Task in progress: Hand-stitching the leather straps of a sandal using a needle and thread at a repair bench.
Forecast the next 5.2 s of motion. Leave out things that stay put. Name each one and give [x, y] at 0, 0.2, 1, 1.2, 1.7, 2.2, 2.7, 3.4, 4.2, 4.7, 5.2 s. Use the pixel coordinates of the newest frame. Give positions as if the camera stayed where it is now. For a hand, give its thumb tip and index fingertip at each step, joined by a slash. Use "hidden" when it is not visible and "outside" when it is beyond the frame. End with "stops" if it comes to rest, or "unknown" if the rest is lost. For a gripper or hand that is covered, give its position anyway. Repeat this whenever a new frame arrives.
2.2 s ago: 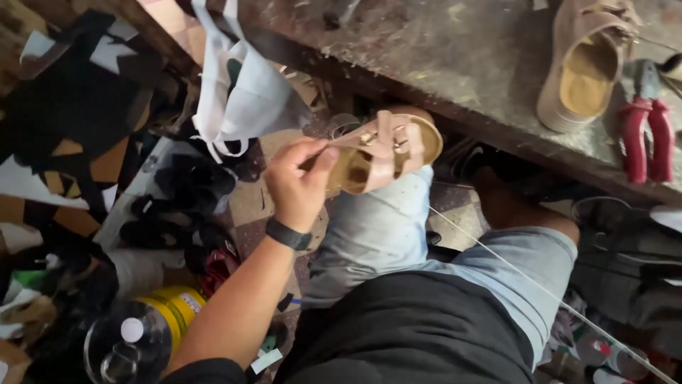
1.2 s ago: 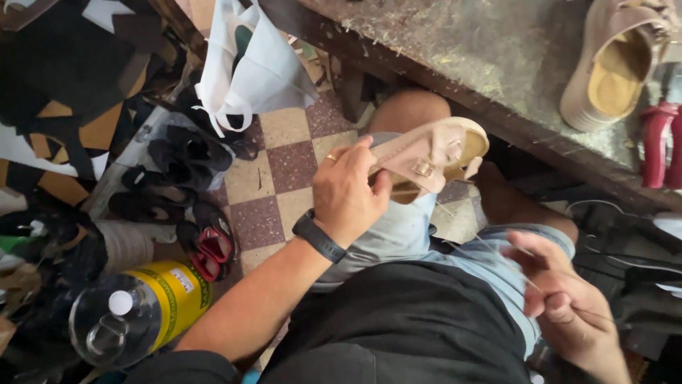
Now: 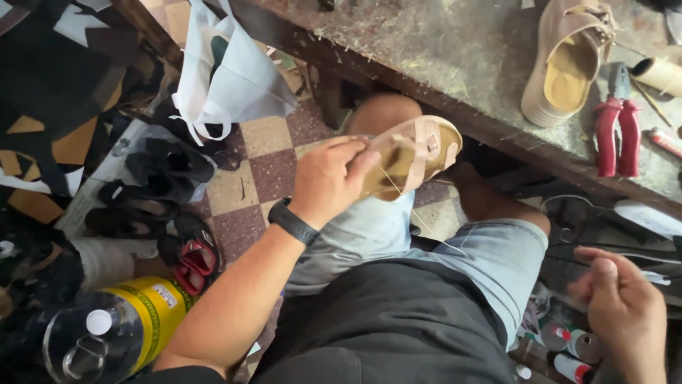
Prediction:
pink buckled sandal: [407, 156] [402, 150] [408, 145] [407, 145] [409, 146] [412, 147] [412, 151] [413, 150] [414, 148] [403, 142] [412, 150]
needle with white thread: [570, 261] [563, 239] [383, 169] [381, 171] [383, 173] [389, 181] [392, 186] [393, 185] [388, 173] [384, 166] [389, 178]
left hand: [375, 154]/[370, 145] [358, 141]/[347, 167] [363, 149]/[358, 154] [363, 149]/[358, 154] [364, 150]/[358, 155] [376, 168]/[370, 161] [376, 171]/[367, 172] [379, 167]/[380, 160] [377, 167]/[378, 160] [367, 145]/[367, 140] [375, 165]/[376, 157]
right hand: [596, 265]/[568, 257] [559, 257]/[554, 248] [396, 174]/[391, 171] [395, 173]/[390, 171] [396, 173]/[389, 171] [402, 183]/[404, 197] [407, 186]/[406, 203] [405, 177]/[403, 190] [399, 177]/[393, 196] [399, 168]/[390, 171] [401, 180]/[398, 194]

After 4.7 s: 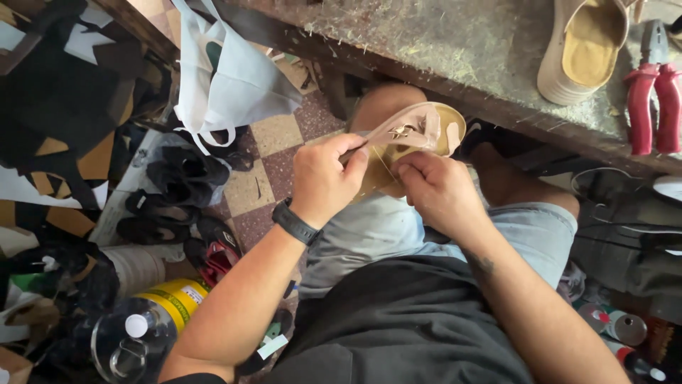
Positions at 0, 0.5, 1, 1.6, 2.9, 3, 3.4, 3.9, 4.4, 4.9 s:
pink buckled sandal: [405, 142] [415, 150] [418, 148] stops
needle with white thread: [388, 167] [394, 179] [398, 182] hidden hidden hidden [397, 184] stops
left hand: [368, 148]/[367, 143] [378, 168]/[377, 161] [382, 168]/[384, 163] stops
right hand: [404, 169]/[395, 172] [407, 182]/[404, 196] [410, 177]/[403, 186] [403, 181]/[395, 207] [413, 190]/[406, 215] [414, 196]/[407, 217] [414, 184]/[406, 196] [407, 176]/[399, 192] [417, 196]/[413, 215] [410, 185]/[404, 196]

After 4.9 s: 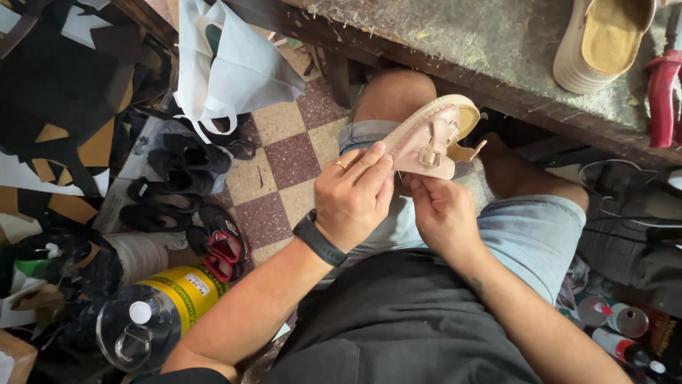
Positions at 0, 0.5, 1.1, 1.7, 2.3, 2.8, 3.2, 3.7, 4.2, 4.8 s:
needle with white thread: [402, 175] [400, 172] [397, 169] [396, 168] [399, 171] [395, 152] [394, 150] [392, 149] [391, 147] [387, 146]
right hand: [416, 176]/[409, 187] [412, 168]/[402, 183] [417, 173]/[414, 201] [410, 165]/[405, 187] [413, 167]/[404, 177] [413, 166]/[402, 171] [418, 173]/[415, 183] [422, 181]/[423, 172] [416, 173]/[418, 171] [478, 171]/[493, 154]

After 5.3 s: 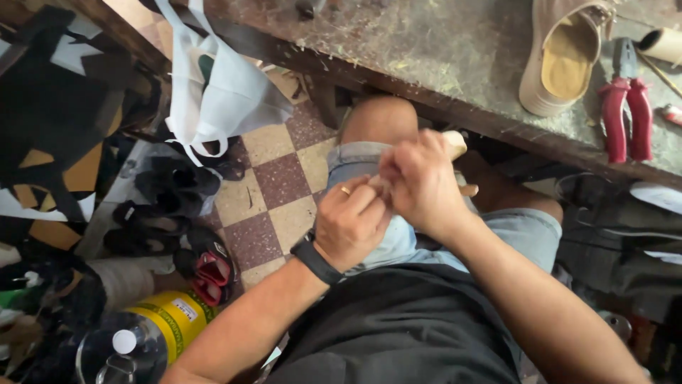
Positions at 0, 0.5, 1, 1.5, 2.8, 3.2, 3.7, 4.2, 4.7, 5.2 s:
pink buckled sandal: [452, 147] [445, 148] [401, 182] [413, 177] [395, 172] [397, 175] [379, 263] [387, 263] [383, 275] [383, 277]
red-handled pliers: [624, 99] [624, 99] [624, 99] [624, 99] [624, 99] [639, 90] [469, 260] [451, 270] [446, 285] [526, 245]
needle with white thread: hidden hidden hidden hidden [353, 132] [365, 127] [449, 183] [439, 193] [412, 228] [552, 178]
left hand: [390, 192]/[386, 196] [387, 192]/[386, 197] [382, 194]/[384, 182] [382, 198]/[388, 192] [361, 183]/[368, 155] [353, 179]/[369, 158] [363, 198]/[402, 204] [373, 206]/[412, 214] [380, 216]/[413, 230] [406, 200]/[405, 222]
right hand: [381, 165]/[385, 168] [377, 175]/[381, 170] [382, 176]/[388, 159] [433, 106]/[435, 94] [649, 124]/outside [620, 117]/[639, 138] [482, 306]/[447, 269] [467, 316]/[436, 277] [443, 332]/[445, 322] [486, 289]/[496, 281]

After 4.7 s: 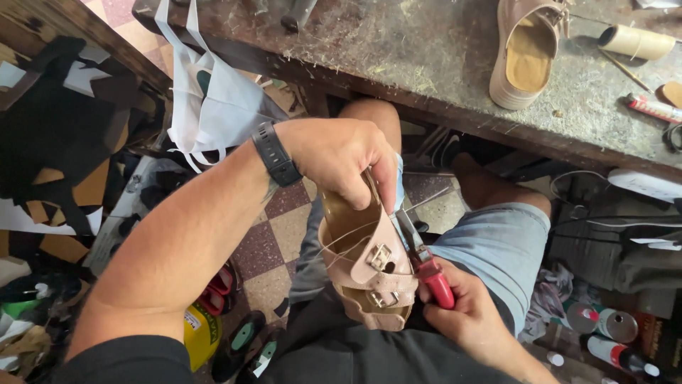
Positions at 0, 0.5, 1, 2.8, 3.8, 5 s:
pink buckled sandal: [365, 254] [363, 253] [378, 243] [375, 251] [370, 261] [372, 253]
red-handled pliers: [426, 265] [497, 224] [470, 210] [596, 93] stops
needle with white thread: [396, 217] [521, 163] [462, 152] [383, 227] outside [641, 279]
left hand: [360, 199]/[392, 212] [380, 181]/[383, 204] [426, 175]/[395, 182] [404, 191]/[465, 129] [422, 204]/[385, 207] [356, 205]/[378, 187]
right hand: [429, 313]/[429, 302] [468, 271]/[476, 262] [486, 265]/[461, 233] [662, 160]/[626, 128] outside [656, 248]/[660, 231]

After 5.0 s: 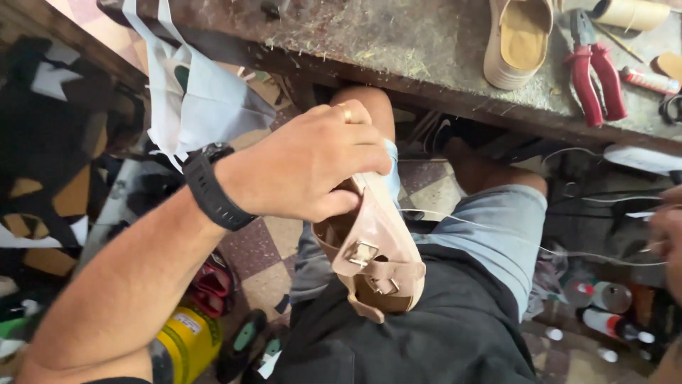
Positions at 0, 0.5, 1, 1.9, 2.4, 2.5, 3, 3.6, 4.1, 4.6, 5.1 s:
pink buckled sandal: [373, 245] [382, 246] [381, 245] [387, 248] [390, 253] [397, 259] [399, 259] [394, 261] [389, 261] [386, 255] [391, 256]
needle with white thread: [639, 252] [428, 222] [412, 222] [414, 222] [421, 220] [431, 213] hidden hidden [433, 211] [435, 223] [432, 222]
left hand: [353, 196]/[375, 176] [357, 200]/[395, 184] [354, 197]/[394, 186] [361, 198]/[401, 187] [400, 220]/[409, 202] [420, 215]/[410, 210] [427, 218]/[405, 206] [424, 224]/[405, 210] [397, 204]/[407, 209] [389, 207]/[402, 215] [410, 225]/[408, 218]
right hand: [654, 220]/[658, 202] [468, 232]/[446, 221] [453, 217]/[437, 213] [455, 213]/[443, 215] [475, 207]/[454, 216] [463, 208]/[451, 211] [452, 206]/[439, 205] [437, 213]/[429, 216] [450, 203]/[437, 204] [464, 212]/[452, 217] [462, 210]/[451, 216]

